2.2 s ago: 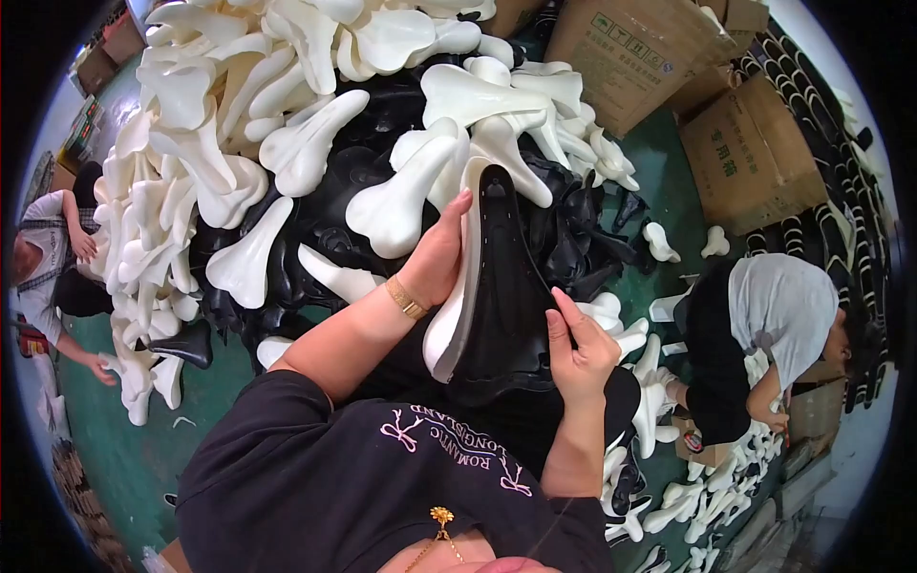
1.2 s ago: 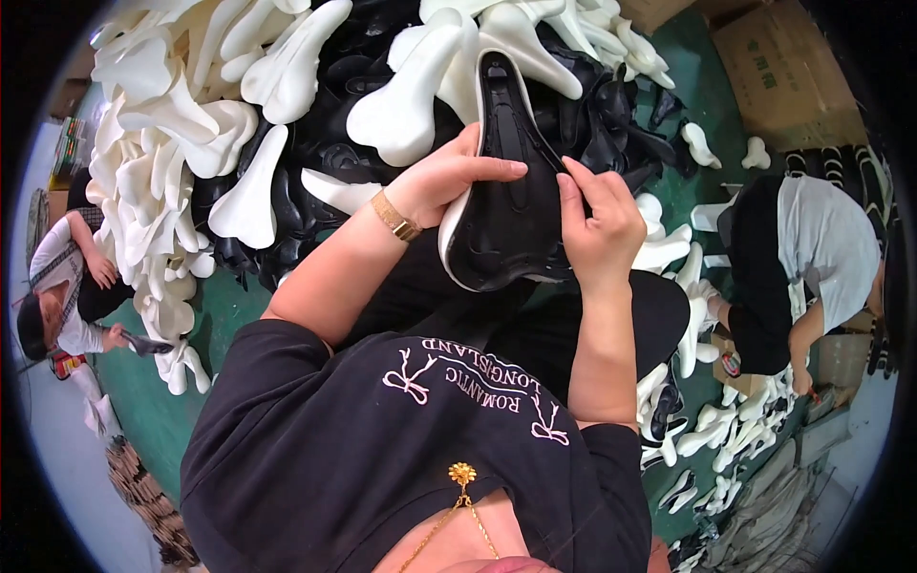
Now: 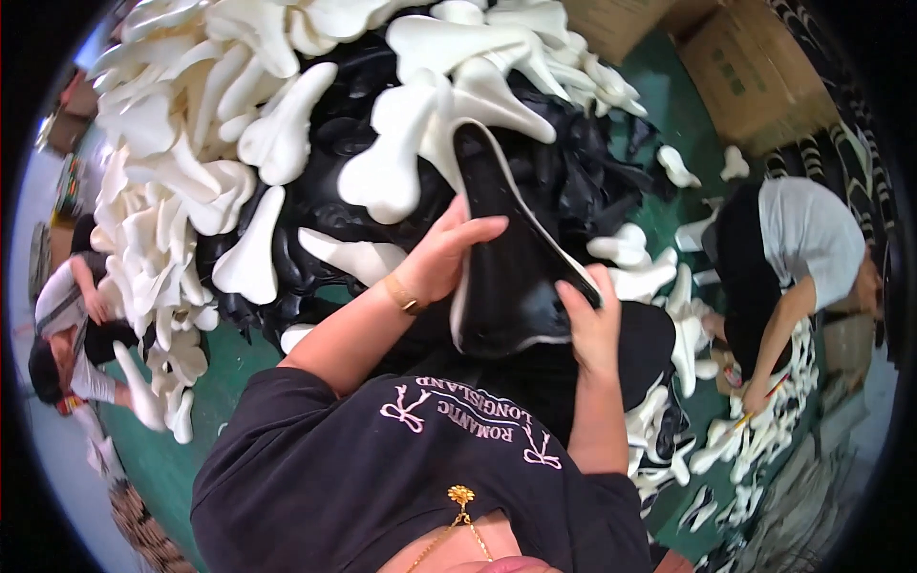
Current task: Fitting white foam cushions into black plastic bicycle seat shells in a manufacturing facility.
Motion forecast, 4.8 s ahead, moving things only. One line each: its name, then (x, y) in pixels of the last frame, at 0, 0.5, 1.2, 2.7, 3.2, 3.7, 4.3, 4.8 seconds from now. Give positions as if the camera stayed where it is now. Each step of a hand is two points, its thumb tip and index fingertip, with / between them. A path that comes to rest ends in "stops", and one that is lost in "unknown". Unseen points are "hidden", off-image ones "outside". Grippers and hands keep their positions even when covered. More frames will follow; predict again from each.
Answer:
white foam seat cushion: (461, 279) (675, 420) hidden hidden hidden hidden hidden hidden
black plastic seat shell: (512, 258) (690, 434) hidden hidden hidden hidden hidden hidden
white foam seat cushion: (387, 162) (396, 156) (304, 193) (447, 272) (438, 268) (433, 263) (434, 266) (678, 412)
black plastic seat shell: hidden hidden (412, 215) (501, 234) (486, 233) (479, 242) (485, 242) (692, 421)
white foam seat cushion: (437, 132) (437, 132) (437, 132) (437, 132) (437, 132) (437, 132) (437, 132) (493, 143)
left hand: (500, 224)/(508, 190) (416, 140)/(377, 106) (235, 161)/(271, 146) (441, 146)/(497, 155) (486, 183)/(498, 164) (478, 192)/(483, 169) (467, 184)/(482, 170) (496, 166)/(493, 118)
right hand: (556, 286)/(569, 284) (694, 447)/(682, 439) (431, 224)/(428, 204) (566, 239)/(570, 215) (542, 225)/(545, 206) (531, 221)/(533, 201) (554, 256)/(542, 232) (700, 443)/(690, 431)

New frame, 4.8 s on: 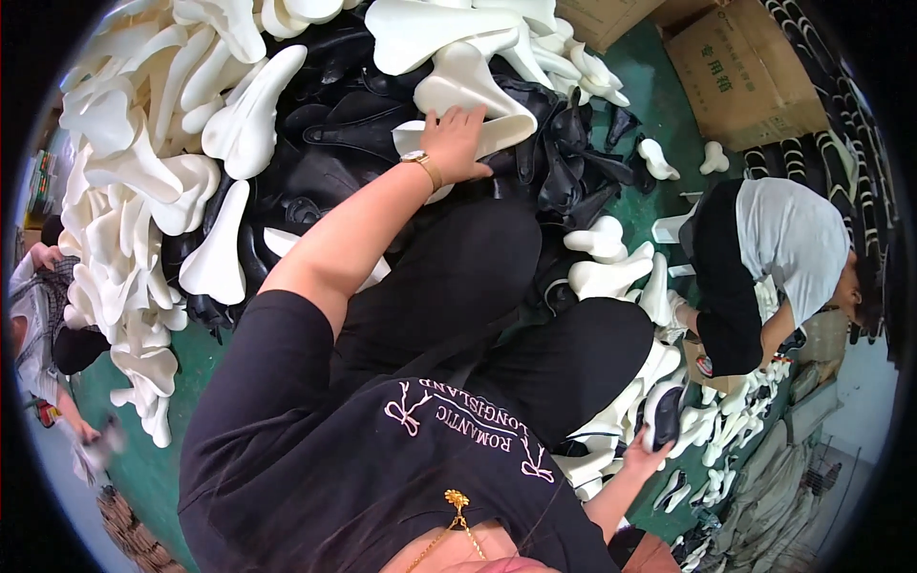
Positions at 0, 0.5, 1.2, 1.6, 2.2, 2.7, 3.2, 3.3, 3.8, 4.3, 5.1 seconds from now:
white foam seat cushion: (480, 138) (338, 95) (304, 224) (418, 233) (466, 220) (455, 258) (443, 277) (440, 273) (429, 261) (430, 266) (438, 271)
black plastic seat shell: hidden hidden (400, 126) (539, 163) (563, 233) (506, 236) (488, 235) (483, 238) (473, 241) (472, 240) (485, 241)
left hand: (480, 160)/(481, 110) (266, 100)/(291, 91) (259, 152)/(306, 145) (418, 155)/(468, 143) (429, 132)/(476, 147) (471, 150)/(510, 155) (506, 203)/(506, 166) (497, 203)/(490, 169) (475, 201)/(474, 172) (473, 201)/(479, 174) (485, 185)/(488, 149)
right hand: (674, 440)/(664, 428) (629, 202)/(620, 188) (478, 133)/(477, 119) (659, 122)/(646, 124) (600, 228)/(615, 194) (555, 238)/(557, 202) (539, 215)/(532, 185) (529, 213)/(524, 186) (516, 212)/(508, 184) (516, 216)/(502, 189) (531, 268)/(534, 255)

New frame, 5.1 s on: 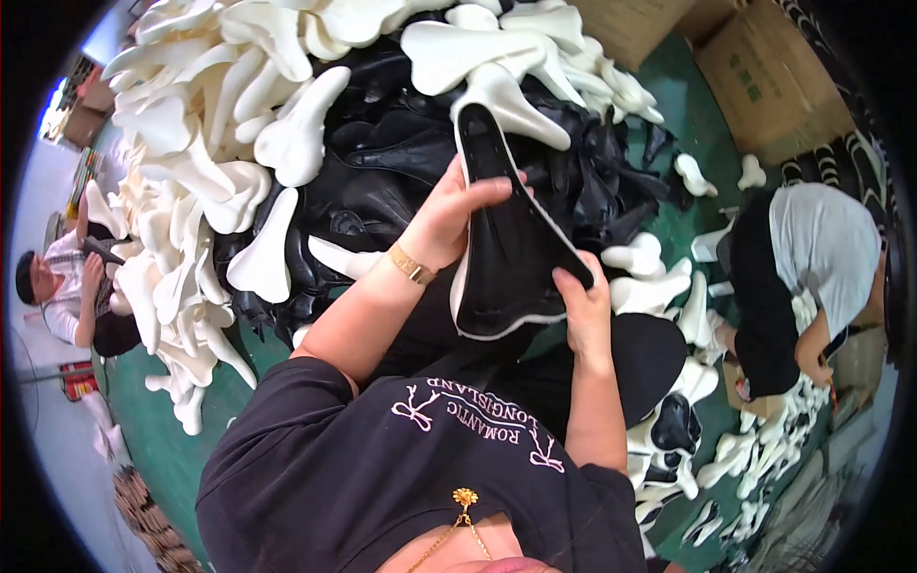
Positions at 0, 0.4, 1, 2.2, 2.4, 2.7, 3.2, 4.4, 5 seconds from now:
white foam seat cushion: (461, 269) (619, 343) hidden hidden hidden hidden hidden hidden hidden
black plastic seat shell: (509, 244) (662, 314) hidden hidden hidden hidden hidden hidden hidden
white foam seat cushion: (345, 259) (345, 259) (370, 271) (366, 212) (382, 195) (476, 175) (530, 235) (491, 280) (488, 276)
black plastic seat shell: hidden hidden hidden hidden (567, 159) (647, 170) (687, 205) (540, 251) (528, 251)
left hand: (503, 188)/(507, 155) (537, 211)/(550, 201) (356, 251)/(359, 271) (312, 170)/(353, 170) (331, 152)/(374, 154) (436, 109)/(502, 132) (495, 134)/(543, 155) (553, 198)/(554, 178) (528, 205)/(535, 186)
right hand: (555, 271)/(559, 259) (674, 354)/(680, 334) (721, 340)/(718, 328) (531, 202)/(518, 190) (597, 157)/(594, 140) (725, 161)/(726, 143) (683, 243)/(691, 232) (597, 246)/(603, 228) (576, 251)/(590, 231)

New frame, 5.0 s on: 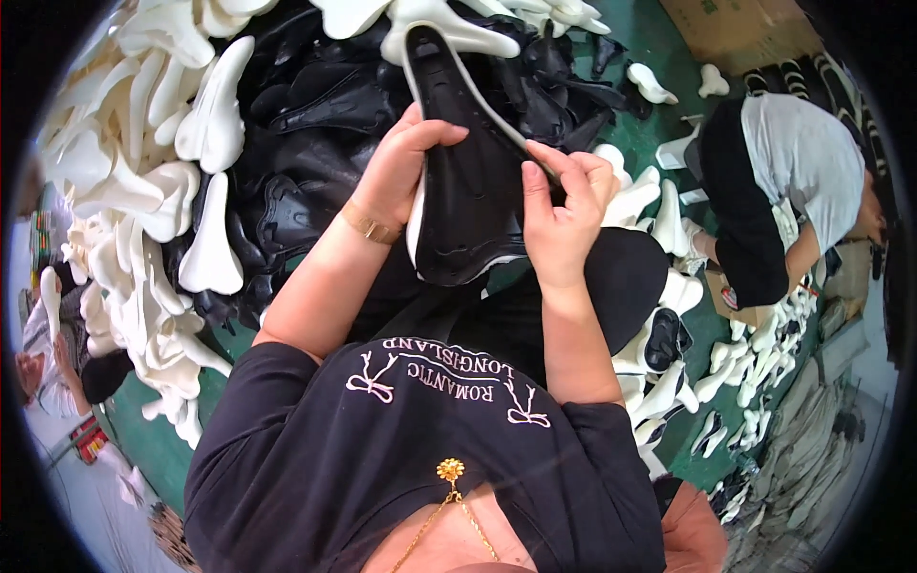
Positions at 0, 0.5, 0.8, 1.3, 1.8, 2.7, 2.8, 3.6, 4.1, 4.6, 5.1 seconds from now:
white foam seat cushion: (417, 215) (562, 156) (661, 251) hidden hidden hidden hidden hidden hidden hidden hidden
black plastic seat shell: (470, 179) (514, 176) (685, 265) hidden hidden hidden hidden hidden hidden hidden hidden
wide white foam seat cushion: (651, 83) (651, 83) (651, 83) (651, 83) (651, 83) (657, 81) (657, 79) (543, 54) (436, 133) (457, 148) (448, 196)
black plastic seat shell: hidden hidden hidden (630, 100) (630, 100) (622, 105) (625, 106) (569, 193) (515, 235) (683, 214) (510, 179)
left hand: (461, 129)/(467, 107) (490, 122)/(501, 94) (436, 84)/(453, 75) (430, 80)/(437, 76) (375, 116)/(372, 114) (399, 94)/(399, 95) (402, 92)/(402, 93) (496, 56)/(526, 68) (399, 91)/(454, 89) (427, 103)/(455, 97) (476, 125)/(505, 128)
right hand: (525, 170)/(538, 146) (566, 195)/(575, 176) (705, 286)/(690, 289) (639, 160)/(652, 147) (650, 98)/(662, 128) (651, 113)/(657, 118) (654, 110)/(663, 115) (609, 125)/(599, 108) (538, 215)/(530, 196) (652, 192)/(652, 166) (571, 177)/(561, 147)

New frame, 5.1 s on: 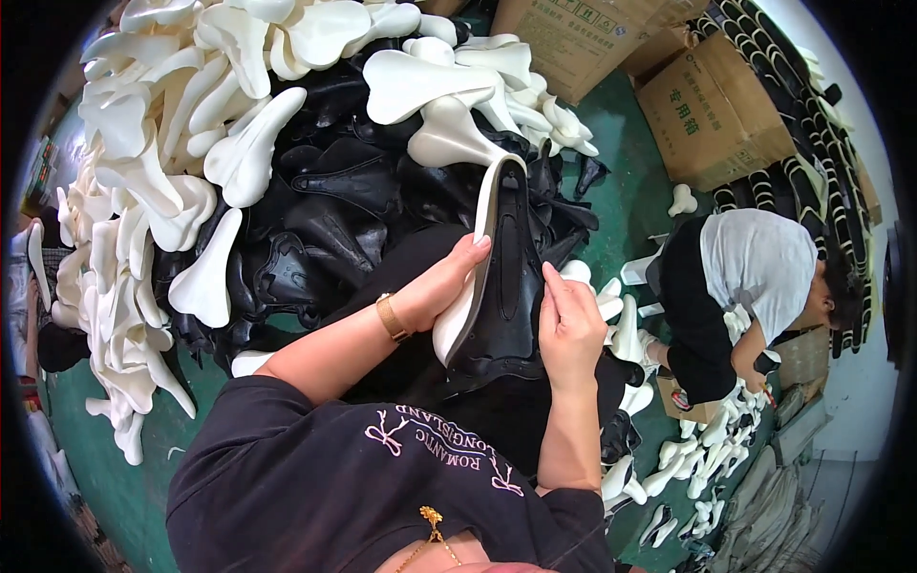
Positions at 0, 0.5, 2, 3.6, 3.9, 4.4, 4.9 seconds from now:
wide white foam seat cushion: (461, 294) (458, 298) (459, 305) (631, 417) hidden hidden hidden
black plastic seat shell: (504, 286) (503, 288) (492, 285) (620, 426) hidden hidden hidden
white foam seat cushion: (418, 83) (418, 83) (418, 83) (418, 83) (400, 78) (305, 130) (499, 229)
black plastic seat shell: hidden hidden hidden hidden hidden (523, 224) (602, 258)
left hand: (485, 237)/(505, 243) (477, 234)/(509, 252) (490, 265)/(500, 247) (419, 137)/(423, 116) (438, 99)/(448, 59) (277, 87)/(301, 89) (463, 158)/(498, 173)
right hand: (552, 291)/(550, 266) (549, 289)/(546, 262) (538, 276)/(527, 250) (624, 443)/(630, 446) (643, 324)/(644, 318) (504, 243)/(514, 241) (622, 297)/(617, 268)

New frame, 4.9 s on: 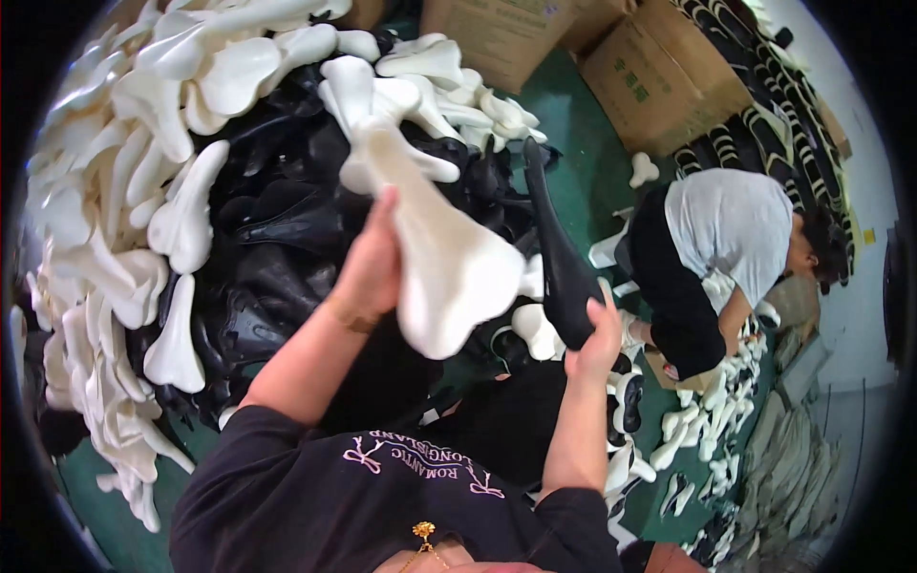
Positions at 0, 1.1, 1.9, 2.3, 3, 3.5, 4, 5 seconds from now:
white foam seat cushion: (441, 258) (453, 337) (463, 323) (498, 228) (614, 280) (630, 362) (638, 319) (638, 319)
black plastic seat shell: (562, 265) (498, 299) (511, 303) (483, 285) (620, 339) (651, 347) (654, 322) (654, 322)
white foam seat cushion: (537, 279) (537, 279) (537, 279) (537, 279) (537, 279) (537, 279) (543, 282) (598, 304)
left hand: (390, 189)/(434, 194) (424, 222)/(481, 236) (465, 279)/(477, 268) (448, 248)/(475, 252) (450, 213)/(445, 171) (470, 290)/(477, 273) stops
right hand: (588, 304)/(581, 272) (467, 363)/(475, 318) (446, 360)/(455, 317) (542, 329)/(566, 301) (582, 345)/(591, 317) (617, 364)/(609, 360) (512, 292)/(511, 277) (601, 313)/(613, 320)

